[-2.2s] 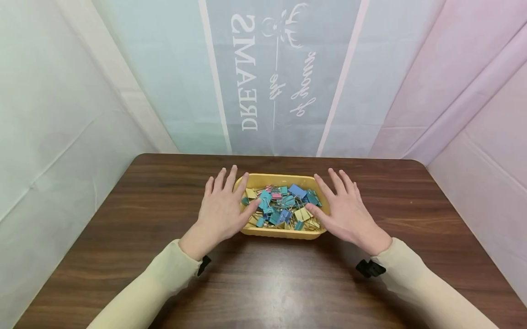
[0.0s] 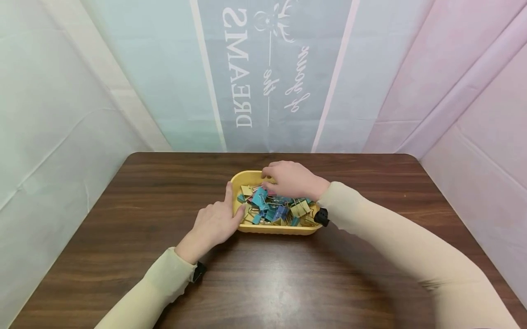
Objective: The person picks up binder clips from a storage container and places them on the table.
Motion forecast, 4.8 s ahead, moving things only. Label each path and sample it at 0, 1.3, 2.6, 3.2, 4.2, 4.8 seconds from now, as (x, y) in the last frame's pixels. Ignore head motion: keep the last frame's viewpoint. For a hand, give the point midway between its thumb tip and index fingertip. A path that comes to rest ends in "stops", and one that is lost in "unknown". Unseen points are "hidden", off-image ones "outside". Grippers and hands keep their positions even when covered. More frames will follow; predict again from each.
large teal binder clip: (259, 196) (256, 185) (325, 165) (337, 182) (338, 188) (338, 188)
left hand: (240, 195) (239, 195) (239, 195) (239, 195) (246, 199) (246, 203)
right hand: (265, 183) (254, 193) (329, 166) (338, 187) (325, 178) (282, 179)

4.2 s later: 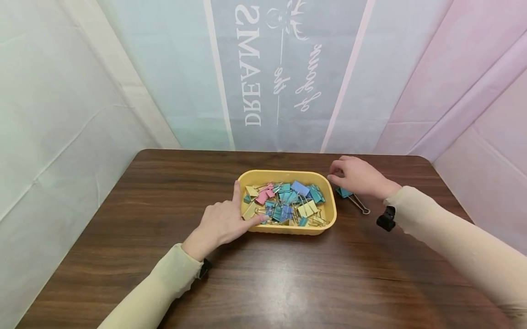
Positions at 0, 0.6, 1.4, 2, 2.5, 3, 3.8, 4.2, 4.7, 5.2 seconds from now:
yellow binder clip: (252, 191) (252, 191) (252, 191) (251, 193) (252, 192) (253, 192) (287, 182) (334, 174) (366, 186) (365, 192)
right hand: (335, 178) (291, 179) (258, 190) (253, 200) (252, 199) (255, 202) (287, 187) (336, 179) (367, 193) (368, 190)

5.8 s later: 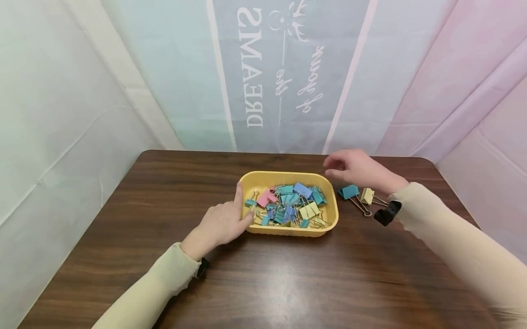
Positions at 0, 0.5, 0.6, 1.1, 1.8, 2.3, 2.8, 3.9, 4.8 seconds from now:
large pink binder clip: (264, 198) (264, 198) (264, 198) (260, 198) (260, 191) (271, 177) (327, 166) (382, 191) hidden
right hand: (330, 171) (282, 181) (275, 185) (263, 205) (262, 198) (272, 182) (327, 171) (383, 187) (294, 170)

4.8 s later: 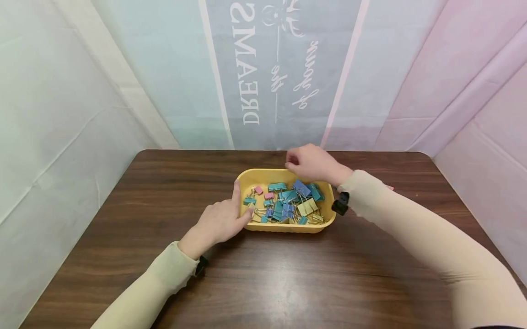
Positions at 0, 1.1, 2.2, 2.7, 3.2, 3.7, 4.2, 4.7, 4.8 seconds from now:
small pink binder clip: (259, 190) hidden (346, 174) (367, 184) stops
right hand: (291, 167) (260, 197) (356, 180) (369, 189) (368, 189) (349, 176) (291, 181) (258, 206) (257, 210)

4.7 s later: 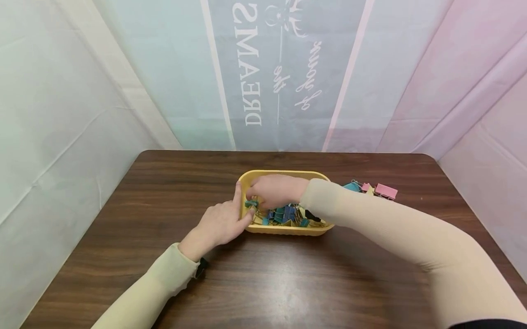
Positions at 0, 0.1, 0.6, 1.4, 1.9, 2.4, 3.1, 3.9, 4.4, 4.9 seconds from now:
large yellow binder clip: hidden hidden hidden hidden (256, 206) (270, 189) (290, 178) (366, 183) (381, 200) (383, 199)
right hand: (259, 207) (258, 212) (251, 216) (261, 212) (261, 210) (275, 191) (297, 178) (375, 184) (386, 199) (373, 183)

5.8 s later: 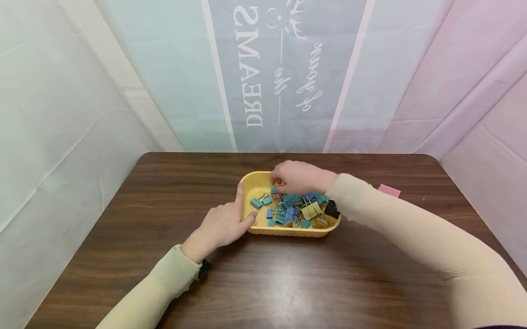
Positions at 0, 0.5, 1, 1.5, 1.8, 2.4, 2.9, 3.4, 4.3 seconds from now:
small teal binder clip: (256, 203) (256, 203) (254, 199) (274, 187) (312, 177) (359, 186) (364, 192) stops
right hand: (277, 189) (260, 205) (259, 203) (275, 191) (315, 180) (363, 190) (365, 185) (313, 185) (270, 228)

